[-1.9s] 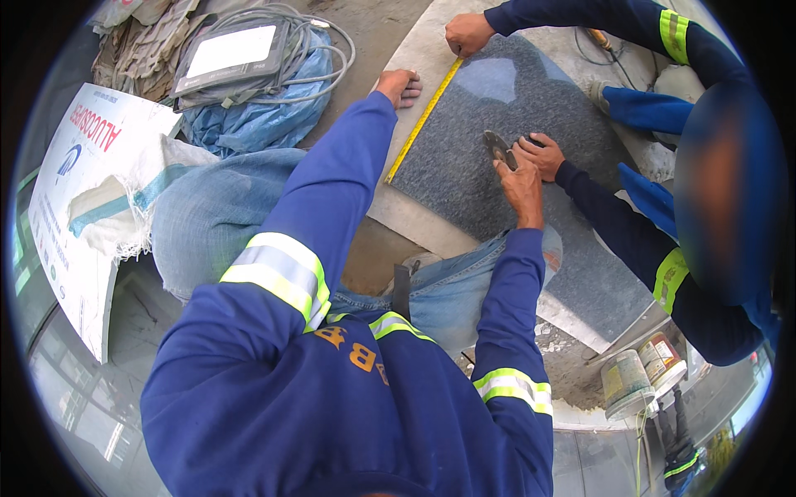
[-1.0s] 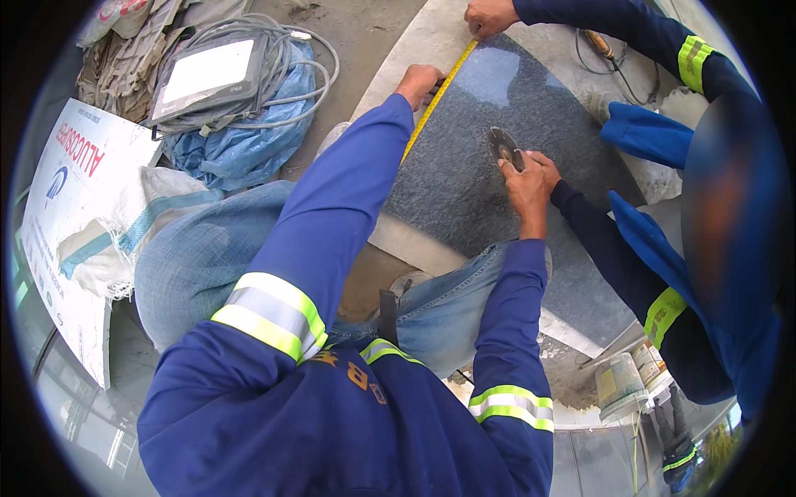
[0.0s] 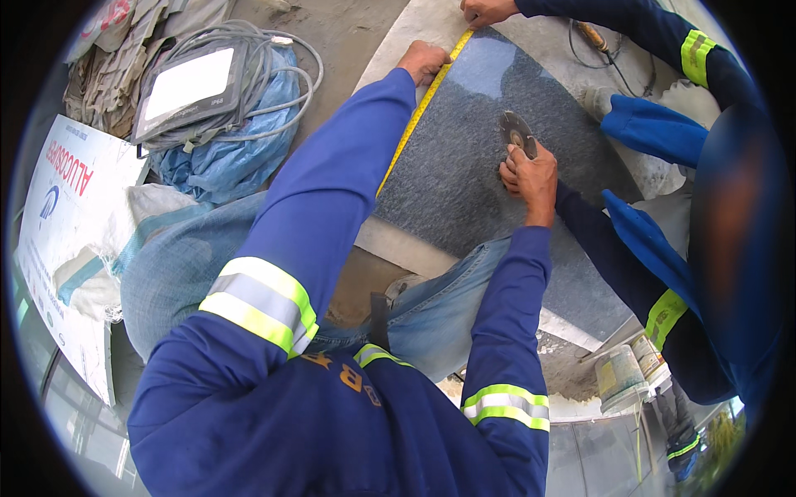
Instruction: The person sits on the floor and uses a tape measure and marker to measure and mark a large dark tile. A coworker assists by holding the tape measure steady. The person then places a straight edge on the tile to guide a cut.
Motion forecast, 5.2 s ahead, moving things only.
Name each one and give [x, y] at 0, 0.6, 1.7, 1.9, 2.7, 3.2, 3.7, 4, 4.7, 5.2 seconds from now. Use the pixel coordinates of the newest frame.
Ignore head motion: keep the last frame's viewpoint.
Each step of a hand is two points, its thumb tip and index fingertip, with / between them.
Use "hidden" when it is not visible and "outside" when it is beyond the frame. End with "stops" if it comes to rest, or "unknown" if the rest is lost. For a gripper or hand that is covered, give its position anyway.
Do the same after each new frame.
round metal cutting disc: [517, 133] [502, 128] [446, 89] [444, 88] [437, 93] [435, 87] [434, 88] [432, 86] [462, 110] [516, 197]
orange tape measure with yellow blade: [428, 97] [430, 77] [444, 66] [446, 63] [440, 73] [441, 69] [437, 69] [434, 67] [472, 34] [639, 304]
left hand: [452, 59]/[447, 60] [427, 93]/[421, 86] [429, 99]/[418, 100] [430, 97]/[420, 99] [430, 96]/[418, 99] [430, 98]/[415, 99] [432, 98]/[414, 99] [432, 98]/[414, 98] [428, 97]/[413, 95] outside
right hand: [511, 148]/[516, 157] [501, 157]/[498, 146] [449, 100]/[452, 97] [445, 99]/[449, 96] [441, 98]/[440, 94] [441, 95]/[443, 96] [444, 97]/[443, 97] [440, 93]/[438, 91] [473, 119]/[472, 116] [506, 194]/[508, 186]

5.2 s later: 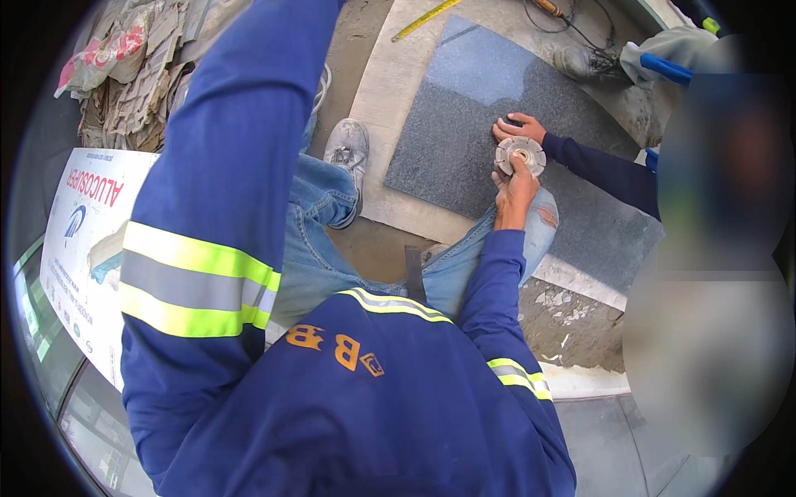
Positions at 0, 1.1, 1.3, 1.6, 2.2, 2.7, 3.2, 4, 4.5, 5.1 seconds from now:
round metal cutting disc: [520, 158] [490, 173] [486, 172] [492, 165] [493, 173] [524, 189] [571, 242] [578, 274] [466, 431] [537, 394]
left hand: outside [544, 36]/[533, 35] [551, 66]/[543, 64] [487, 57]/[489, 54] [428, 74]/[431, 68] [447, 72]/[454, 69] [483, 214]/[514, 215] [421, 223]/[446, 217] [450, 61]/[446, 46] [671, 311]/[668, 292]
right hand: [510, 154]/[511, 150] [480, 178]/[479, 180] [476, 173]/[474, 176] [481, 175]/[479, 177] [486, 177]/[485, 182] [524, 197]/[521, 198] [560, 252]/[559, 251] [566, 283]/[563, 283] [469, 431]/[462, 427] [545, 397]/[531, 390]

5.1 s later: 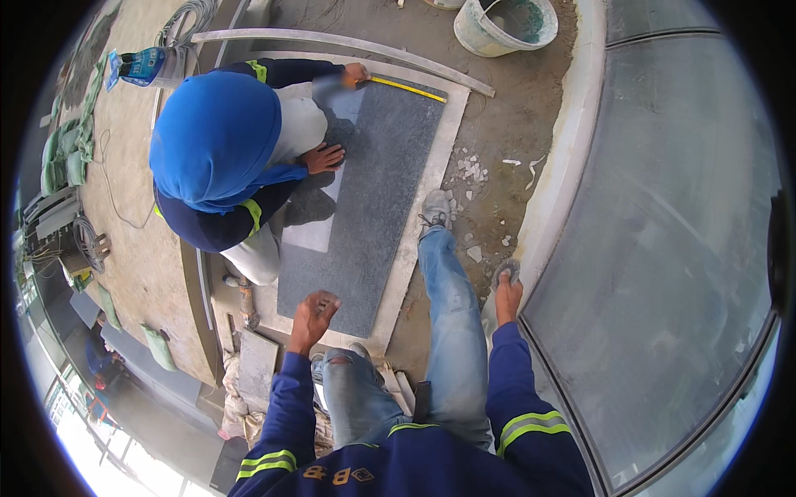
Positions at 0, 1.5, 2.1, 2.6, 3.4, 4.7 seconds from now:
round metal cutting disc: [505, 273] [420, 110] [419, 108] [416, 102] stops
left hand: [337, 301]/[332, 297] [404, 98]/[394, 98] stops
right hand: [504, 272]/[506, 272] [418, 107]/[420, 107] [416, 105]/[418, 107] [412, 100]/[414, 103] stops

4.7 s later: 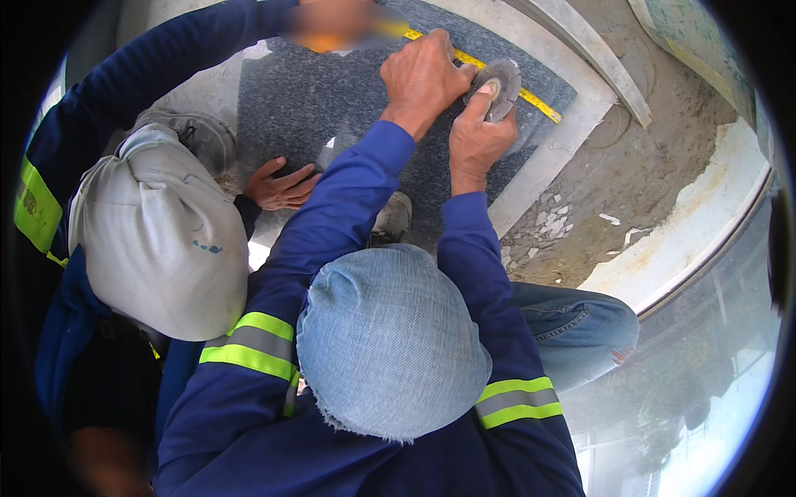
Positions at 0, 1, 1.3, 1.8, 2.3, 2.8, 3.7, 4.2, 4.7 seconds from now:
round metal cutting disc: [494, 89] [494, 74] [489, 88] [499, 73] [523, 130] [446, 59] [406, 34] [394, 29] [400, 28]
orange tape measure with yellow blade: [463, 57] [464, 47] [458, 65] [466, 52] [455, 52] [455, 52] [379, 21] stops
left hand: [469, 73]/[444, 60] [467, 69]/[443, 60] [468, 70]/[443, 59] [472, 69]/[445, 55] [417, 56]/[396, 58] [376, 44]/[366, 54] [377, 32]/[348, 35] [378, 35]/[351, 37] [383, 33]/[355, 39]
right hand: [484, 87]/[486, 89] [481, 82]/[485, 88] [482, 78]/[487, 80] [485, 75]/[489, 78] [515, 124]/[516, 116] [434, 59]/[446, 51] [392, 34]/[405, 30] [377, 33]/[392, 37] [377, 30]/[393, 37]

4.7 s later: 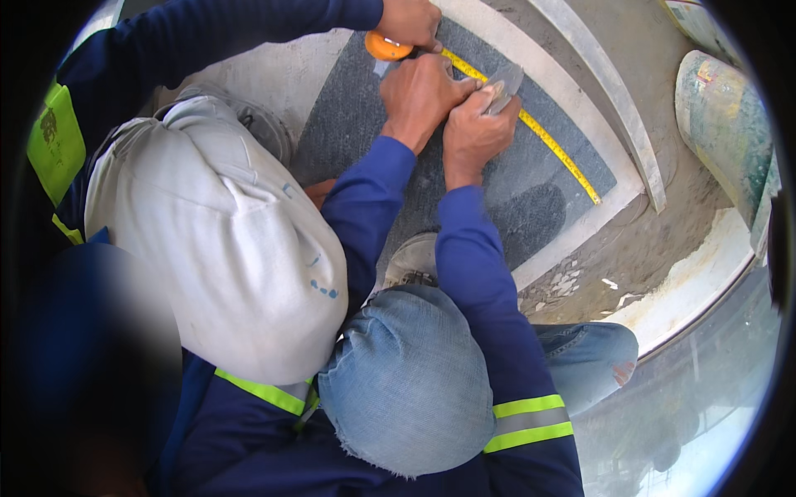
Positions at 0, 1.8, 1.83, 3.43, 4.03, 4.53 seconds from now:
round metal cutting disc: [501, 89] [558, 212] [575, 216] [587, 237] hidden hidden
long metal straight edge: [587, 47] [587, 47] [587, 47] outside outside outside
orange tape measure with yellow blade: [473, 72] [264, 39] stops
left hand: [475, 85]/[444, 81] [462, 99]/[439, 98] [461, 106]/[441, 101] outside [582, 44]/[593, 39] unknown
right hand: [482, 85]/[489, 94] [552, 203]/[549, 195] [573, 210]/[567, 201] [588, 237]/[598, 249] [637, 251]/[671, 225] [661, 272]/[683, 254]

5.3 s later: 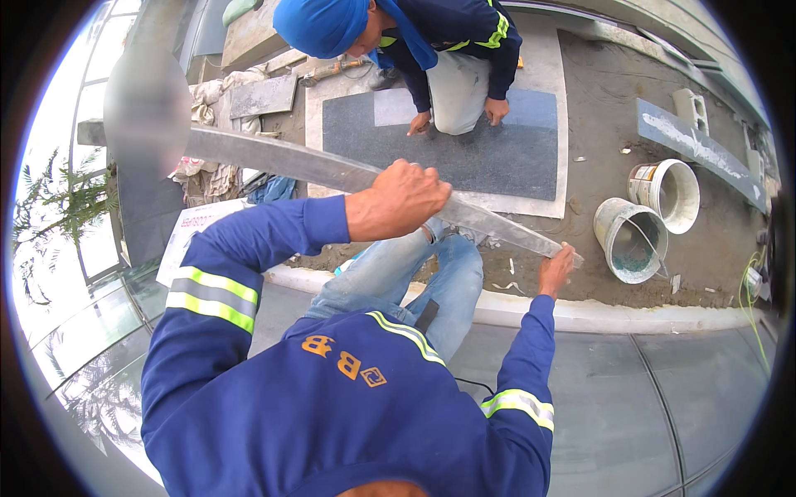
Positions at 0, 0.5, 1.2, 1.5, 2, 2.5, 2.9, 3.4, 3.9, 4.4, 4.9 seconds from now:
round metal cutting disc: hidden hidden hidden hidden [520, 240] [518, 243] [542, 220] [556, 194] [552, 192] [564, 195] [570, 190]
long metal straight edge: [342, 175] [420, 199] [462, 170] [467, 169] [477, 169] [464, 169] [465, 170] [466, 169] [465, 171] [445, 170] [405, 162]
left hand: [419, 203]/[423, 194] [389, 198]/[402, 180] [413, 172]/[422, 157] [414, 169]/[423, 154] [414, 167]/[419, 155] [412, 167]/[417, 155] [413, 168]/[418, 156] [402, 169]/[404, 154] [397, 170]/[400, 158] [405, 171]/[407, 159] [383, 168]/[362, 168]
right hand: [551, 255]/[564, 244] [539, 234]/[550, 220] [528, 180]/[531, 170] [524, 180]/[530, 164] [529, 252]/[539, 252] [514, 238]/[523, 249] [555, 211]/[549, 212] [562, 174]/[560, 184] [563, 176]/[561, 181] [572, 177]/[571, 182] [575, 175]/[578, 179]

